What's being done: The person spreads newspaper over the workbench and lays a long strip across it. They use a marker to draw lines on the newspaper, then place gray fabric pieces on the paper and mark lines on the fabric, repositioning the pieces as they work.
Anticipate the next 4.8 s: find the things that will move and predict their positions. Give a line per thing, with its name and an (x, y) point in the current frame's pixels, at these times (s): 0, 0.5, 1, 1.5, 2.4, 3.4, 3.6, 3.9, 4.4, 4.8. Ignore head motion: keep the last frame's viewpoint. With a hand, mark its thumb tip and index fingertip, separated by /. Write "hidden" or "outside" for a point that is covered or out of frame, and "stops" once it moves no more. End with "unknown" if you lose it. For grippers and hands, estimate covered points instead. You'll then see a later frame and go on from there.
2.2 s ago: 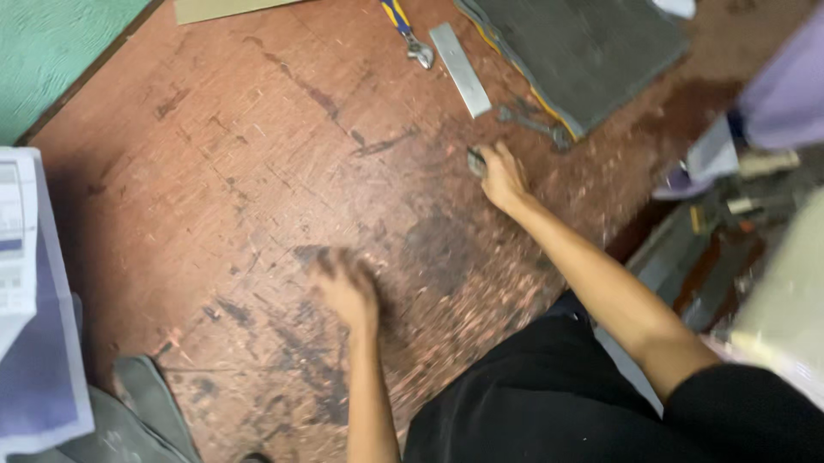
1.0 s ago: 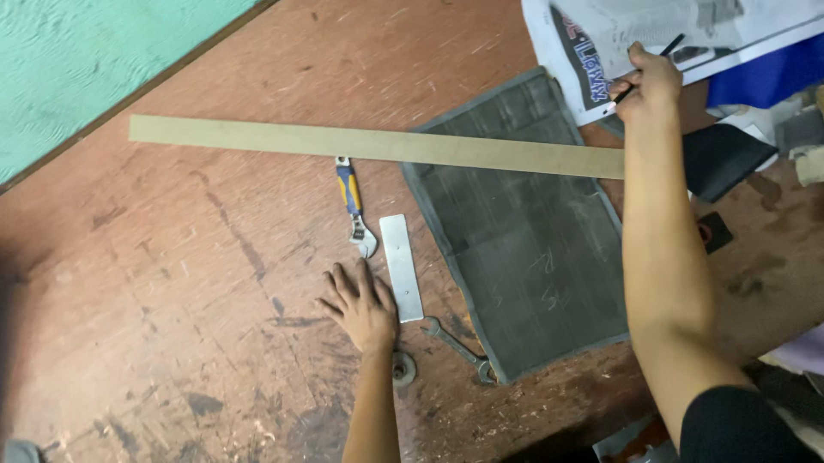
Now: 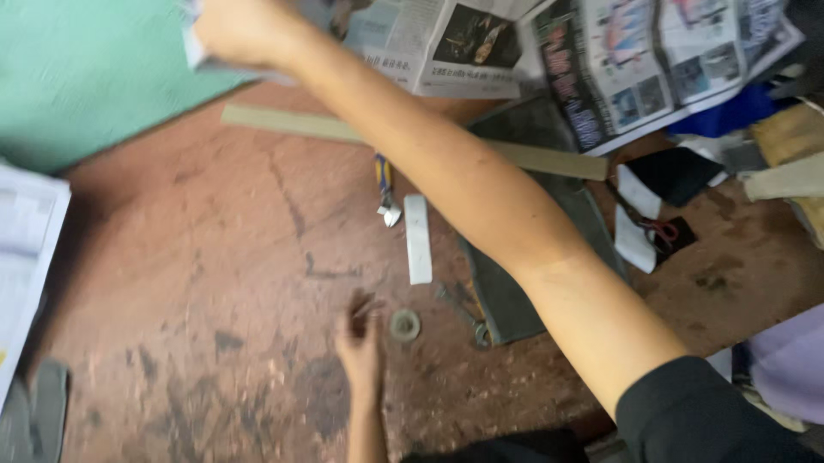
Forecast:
large newspaper sheet: (412, 45) (307, 240) (305, 320) (245, 357) (238, 363) (264, 358) (259, 347) (262, 342) (259, 369) (258, 359)
black marker pen: (364, 325) (213, 451) (366, 438) (364, 360) (436, 326) (440, 255) (444, 258) (457, 289) (407, 356) (400, 365)
left hand: (376, 310)/(358, 288) outside outside/(251, 454) (146, 451)/(147, 443) (293, 392)/(262, 366) (344, 450)/(301, 444) (333, 445)/(292, 434) (303, 453)/(278, 436) (355, 412)/(330, 385) (234, 397)/(212, 380)
right hand: (186, 38)/(174, 13) outside/(222, 458) (359, 458)/(359, 433) (352, 370)/(363, 331) (426, 339)/(434, 305) (430, 273)/(445, 246) (434, 278)/(449, 259) (446, 302)/(455, 288) (394, 362)/(388, 338) (391, 384)/(391, 343)

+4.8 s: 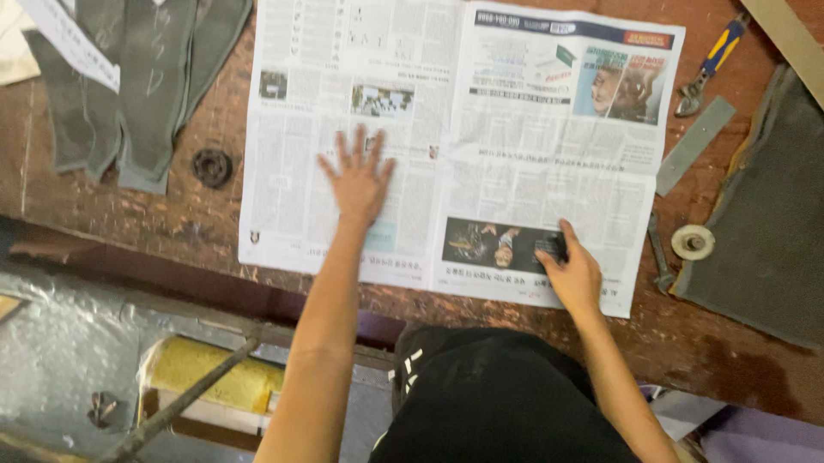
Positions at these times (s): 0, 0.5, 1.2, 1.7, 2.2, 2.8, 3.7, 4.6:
black marker pen: (561, 247) (521, 116) (628, 116) (559, 265) (561, 266) (675, 322) outside outside
long tan cardboard strip: (785, 31) hidden hidden hidden hidden hidden outside outside
rectangular gray fabric panel: (766, 219) (766, 219) (766, 219) (766, 219) (766, 219) (766, 219) (766, 219) outside
left hand: (395, 161)/(381, 129) (462, 135)/(460, 99) (356, 81)/(343, 53) (449, 256)/(435, 215) (413, 236)/(403, 200) (462, 253)/(467, 224) (620, 285)/(639, 264) (710, 226)/(704, 198)
right hand: (540, 256)/(566, 223) (508, 127)/(524, 98) (622, 124)/(635, 98) (540, 261)/(570, 239) (547, 259)/(560, 246) (668, 304)/(664, 308) outside outside

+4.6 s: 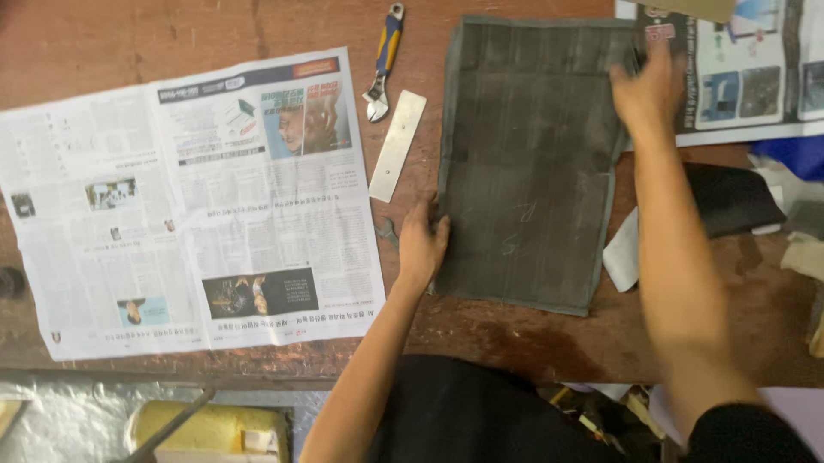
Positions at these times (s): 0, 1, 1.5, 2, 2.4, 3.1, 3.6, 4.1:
black marker pen: (636, 62) hidden hidden (212, 278) (324, 253) (320, 268) stops
rectangular gray fabric panel: (530, 165) (402, 253) (262, 350) (192, 221) (223, 211) (226, 253) (222, 250) (223, 215)
left hand: (444, 221)/(433, 193) (333, 297)/(278, 277) (295, 355)/(280, 314) (197, 296)/(194, 281) (193, 292)/(184, 270) (192, 317)/(183, 300) (186, 318)/(178, 307) (148, 277)/(135, 260)

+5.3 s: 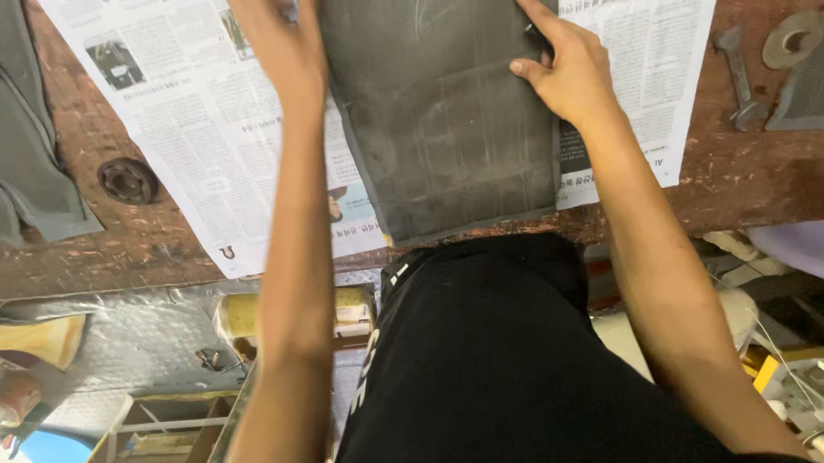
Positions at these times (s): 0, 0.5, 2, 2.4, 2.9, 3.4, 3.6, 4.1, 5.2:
black marker pen: (541, 45) (577, 99) (642, 82) (644, 82) (642, 82) (624, 121) (610, 159) (622, 151) (509, 188)
rectangular gray fabric panel: (438, 84) (442, 72) (512, 67) (512, 68) (504, 47) (503, 53) (507, 78) (505, 68) (515, 58)
right hand: (515, 69)/outside (552, 104)/(559, 93) (611, 79)/(622, 76) (611, 81)/(622, 80) (612, 77)/(622, 70) (602, 134)/(620, 92) (588, 181)/(600, 136) (592, 165)/(602, 147) (519, 200)/(490, 178)

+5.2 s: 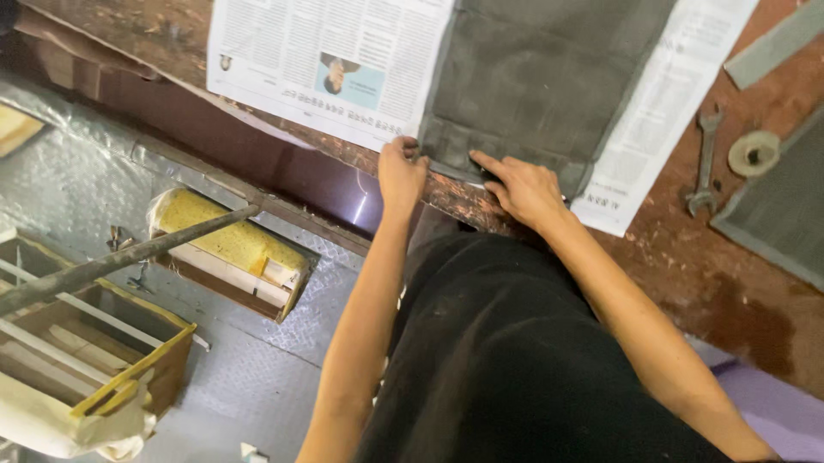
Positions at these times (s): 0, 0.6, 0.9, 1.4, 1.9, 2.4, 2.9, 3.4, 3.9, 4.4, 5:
black marker pen: (487, 171) (489, 155) (493, 162) (526, 170) (580, 188) (592, 193) (593, 187) (584, 190) (579, 188) (654, 188) (689, 168)
rectangular gray fabric panel: (547, 64) (536, 25) (570, 36) (544, 62) (537, 70) (531, 84) (527, 88) (528, 75) (548, 26) stops
steel open-end wrench: (706, 159) (706, 159) (706, 159) (706, 159) (706, 159) (706, 159) (706, 159) (706, 159) (706, 159) (706, 159) (692, 148)
left hand: (428, 155)/(416, 142) (425, 132)/(413, 124) (427, 135)/(412, 119) (425, 146)/(414, 141) (422, 146)/(411, 139) (419, 149)/(407, 135) (545, 200)/(558, 153) (540, 200)/(550, 153) stops
right hand: (489, 187)/(477, 153) (485, 171)/(473, 133) (490, 171)/(477, 142) (522, 181)/(517, 145) (557, 197)/(576, 157) (563, 196)/(588, 163) (563, 194)/(577, 185) (560, 199)/(594, 173) (556, 202)/(580, 160) (636, 186)/(658, 167) (672, 172)/(699, 172)

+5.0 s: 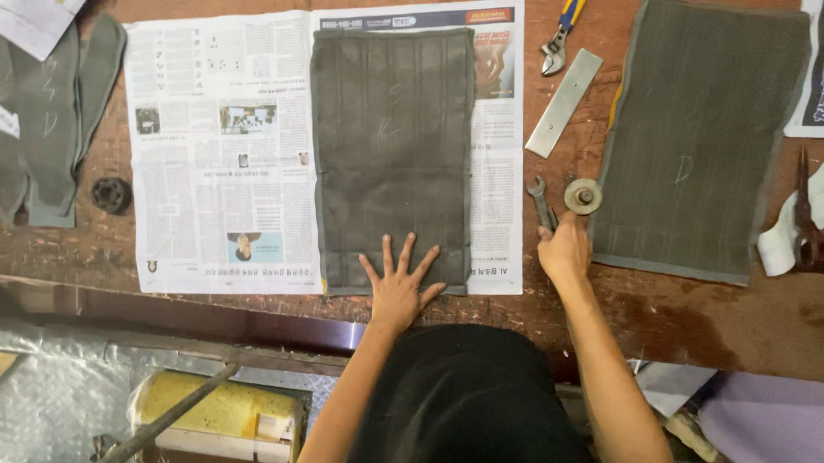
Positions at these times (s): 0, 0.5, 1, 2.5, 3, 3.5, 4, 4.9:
black marker pen: (554, 221) (475, 99) (477, 103) (401, 212) (431, 204) (430, 207) (332, 256) (342, 274)
steel open-end wrench: (542, 208) (457, 96) (438, 86) stops
narrow curved gray fabric piece: (23, 109) (23, 109) (23, 109) (23, 109) (23, 109) outside (143, 176) (282, 169)
left hand: (443, 287)/(436, 247) (442, 289)/(436, 250) (379, 252)/(369, 229) (219, 229)/(211, 223) (8, 174)/outside outside (195, 231)/(203, 211) (260, 113)/(261, 100)
right hand: (542, 228)/(562, 221) (455, 101)/(460, 94) (454, 99)/(471, 81) (395, 217)/(395, 203) (413, 200)/(431, 196) (410, 198)/(429, 202) (316, 224)/(325, 215) (322, 274)/(330, 274)

